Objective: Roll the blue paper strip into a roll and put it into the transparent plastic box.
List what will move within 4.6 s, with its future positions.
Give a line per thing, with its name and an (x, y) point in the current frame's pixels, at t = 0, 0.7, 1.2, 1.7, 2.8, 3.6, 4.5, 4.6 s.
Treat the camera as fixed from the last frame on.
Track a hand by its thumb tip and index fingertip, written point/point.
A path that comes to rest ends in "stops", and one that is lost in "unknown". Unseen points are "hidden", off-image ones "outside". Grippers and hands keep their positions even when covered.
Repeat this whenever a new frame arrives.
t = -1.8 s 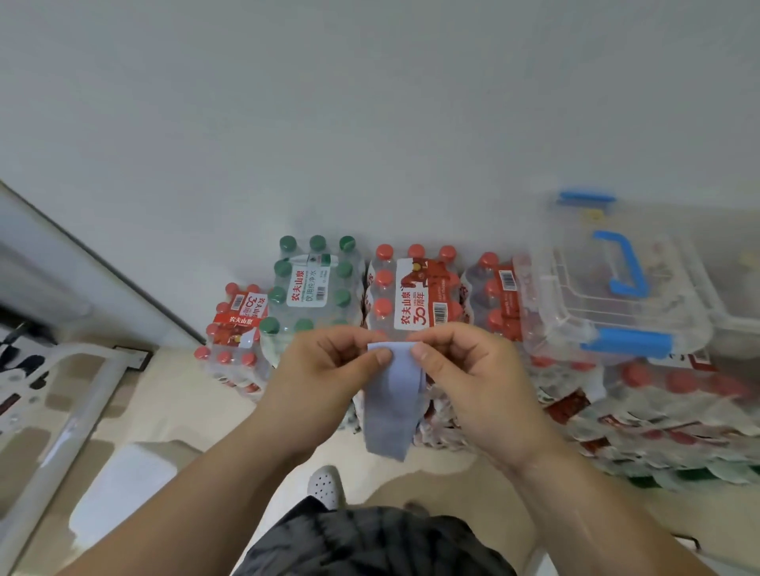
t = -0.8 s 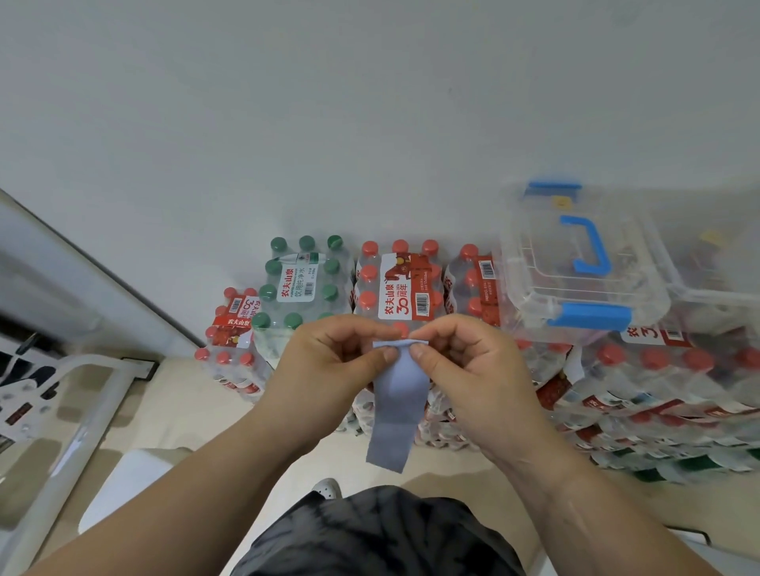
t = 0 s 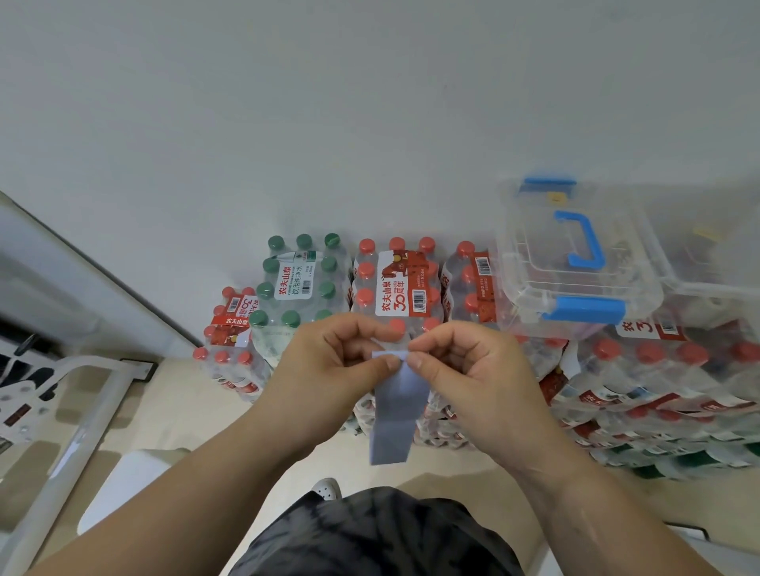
blue paper strip: (398, 400) (409, 396) (412, 396) (421, 387) (419, 382) (419, 367) (417, 374) (415, 382)
left hand: (393, 358)/(399, 342) (396, 350)/(405, 340) (402, 342)/(409, 340) (404, 342)/(412, 341) (408, 349)/(412, 337) (409, 333)/(414, 323) (389, 341)/(404, 327) (389, 346)/(403, 329)
right hand: (410, 357)/(407, 352) (417, 352)/(413, 346) (420, 348)/(418, 342) (423, 342)/(424, 336) (420, 343)/(423, 334) (426, 331)/(425, 322) (423, 335)/(421, 320) (424, 335)/(429, 309)

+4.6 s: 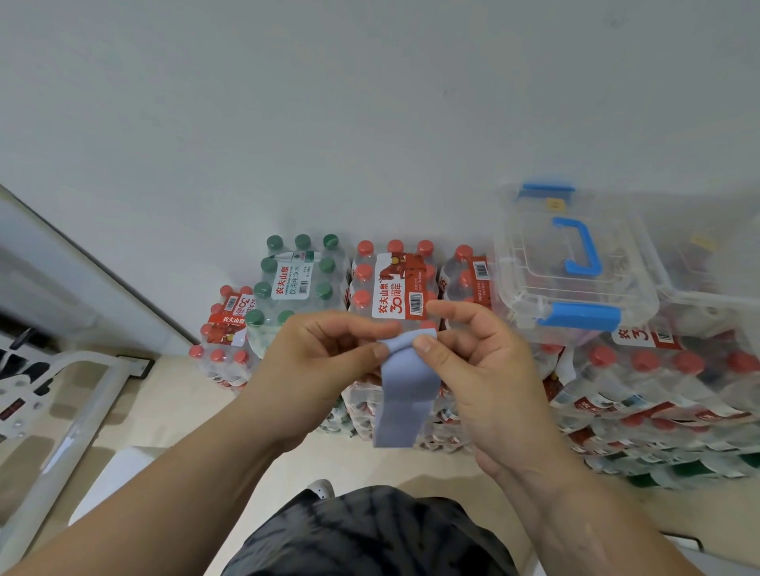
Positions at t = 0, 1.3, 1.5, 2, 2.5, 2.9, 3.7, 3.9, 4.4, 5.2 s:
blue paper strip: (407, 385) (412, 380) (408, 382) (415, 383) (417, 389) (414, 373) (432, 371) (430, 382) (434, 369) (421, 373)
left hand: (383, 348)/(396, 332) (405, 340)/(412, 328) (402, 340)/(408, 327) (402, 338)/(411, 319) (391, 348)/(403, 330) (394, 349)/(407, 335) (407, 336)/(418, 319) (413, 336)/(423, 324) (418, 335)/(420, 327) (409, 327)/(417, 316)
right hand: (418, 338)/(424, 312) (422, 339)/(417, 327) (422, 336)/(421, 311) (421, 336)/(419, 323) (421, 338)/(418, 325) (425, 338)/(428, 315) (448, 322)/(443, 301) (447, 327)/(444, 304) (449, 329)/(453, 316) (443, 332)/(440, 314)

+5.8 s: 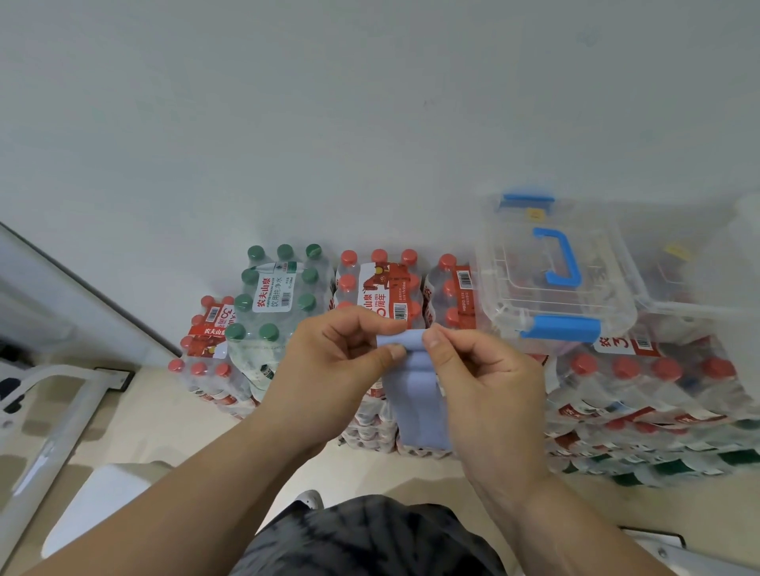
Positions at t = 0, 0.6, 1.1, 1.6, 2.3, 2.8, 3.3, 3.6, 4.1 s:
blue paper strip: (414, 386) (424, 395) (433, 388) (418, 382) (435, 372) (422, 372) (435, 374) (432, 368) (437, 363)
left hand: (396, 351)/(401, 334) (407, 351)/(412, 341) (412, 357)/(417, 330) (398, 348)/(408, 332) (406, 345)/(416, 327) (402, 354)/(408, 331) (407, 344)/(418, 329) (402, 345)/(405, 324) (412, 355)/(421, 337)
right hand: (432, 332)/(423, 330) (434, 347)/(434, 325) (441, 341)/(442, 324) (454, 335)/(447, 314) (446, 332)/(449, 312) (445, 333)/(441, 327) (458, 333)/(450, 318) (450, 335)/(447, 316) (453, 338)/(449, 313)

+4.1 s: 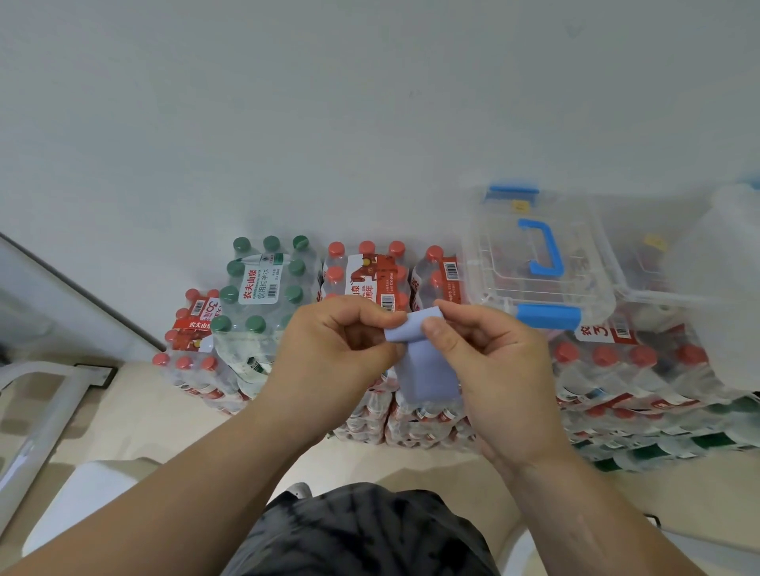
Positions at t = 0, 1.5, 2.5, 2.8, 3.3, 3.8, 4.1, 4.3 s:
blue paper strip: (422, 349) (417, 359) (424, 347) (432, 323) (406, 249) (403, 226) (383, 224) (366, 233)
left hand: (397, 342)/(406, 324) (400, 355)/(391, 344) (411, 353)/(417, 331) (419, 348)/(428, 315) (400, 262)/(419, 246) (394, 218)/(421, 196) (378, 217)/(398, 206) (359, 246)/(379, 218)
right hand: (437, 324)/(434, 300) (442, 326)/(441, 312) (447, 337)/(450, 322) (449, 322)/(456, 310) (417, 259)/(435, 229) (422, 216)/(419, 209) (390, 215)/(382, 226) (370, 223)/(368, 242)

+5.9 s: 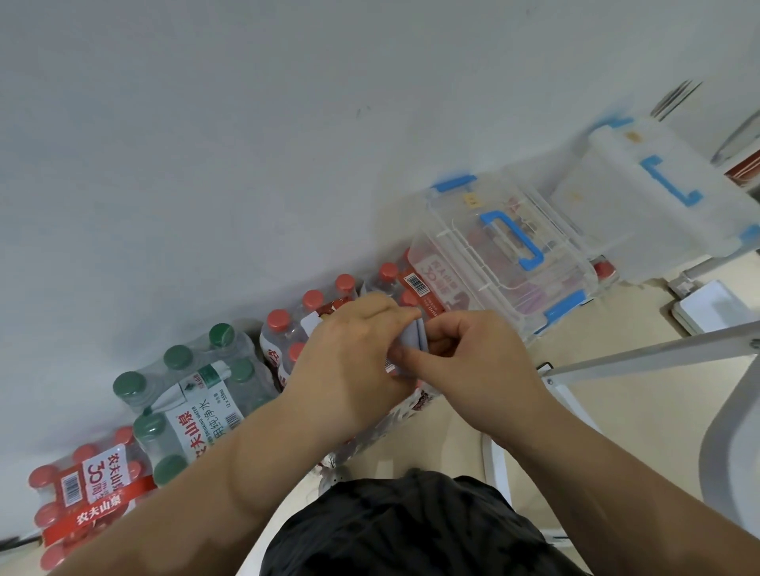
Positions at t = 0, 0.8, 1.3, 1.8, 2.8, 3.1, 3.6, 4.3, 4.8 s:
blue paper strip: (410, 341) (601, 245) outside outside (714, 199) (715, 196) (691, 147) (630, 136) (636, 144)
left hand: (408, 368)/(415, 322) (609, 243)/(619, 222) outside outside (716, 204)/(722, 201) (717, 200)/(723, 197) (695, 148)/(700, 147) (636, 139)/(639, 138) (644, 146)/(643, 146)
right hand: (389, 348)/(407, 358) (607, 252)/(596, 231) (758, 219)/(751, 205) outside (733, 236)/outside (735, 254)/(744, 240) (725, 196)/(727, 180) (634, 152)/(628, 135) (643, 150)/(633, 128)

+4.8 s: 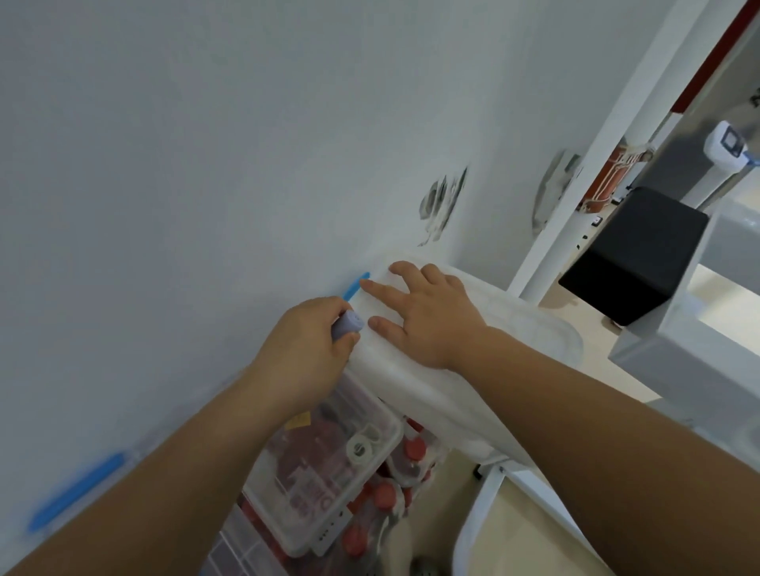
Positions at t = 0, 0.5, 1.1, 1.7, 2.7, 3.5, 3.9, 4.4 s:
blue paper strip: (346, 324) (372, 346) (392, 376) (403, 402) (417, 404) (380, 363) (201, 468) (114, 555)
frosted plastic lid with blue handle: (451, 329) (451, 329) (454, 355) (462, 346) (464, 324) (483, 343) (393, 428) (237, 526)
left hand: (357, 324)/(359, 322) (377, 351)/(377, 350) (400, 380)/(401, 367) (409, 408)/(412, 387) (425, 412)/(422, 402) (388, 371)/(387, 348) (212, 469)/(207, 446) (126, 544)/(125, 531)
right hand: (373, 313)/(369, 274) (452, 376)/(464, 362) (488, 335)/(492, 343) (499, 330)/(499, 335) (508, 304)/(517, 317) (525, 313)/(532, 331) (425, 374)/(428, 382) (273, 451)/(263, 443)

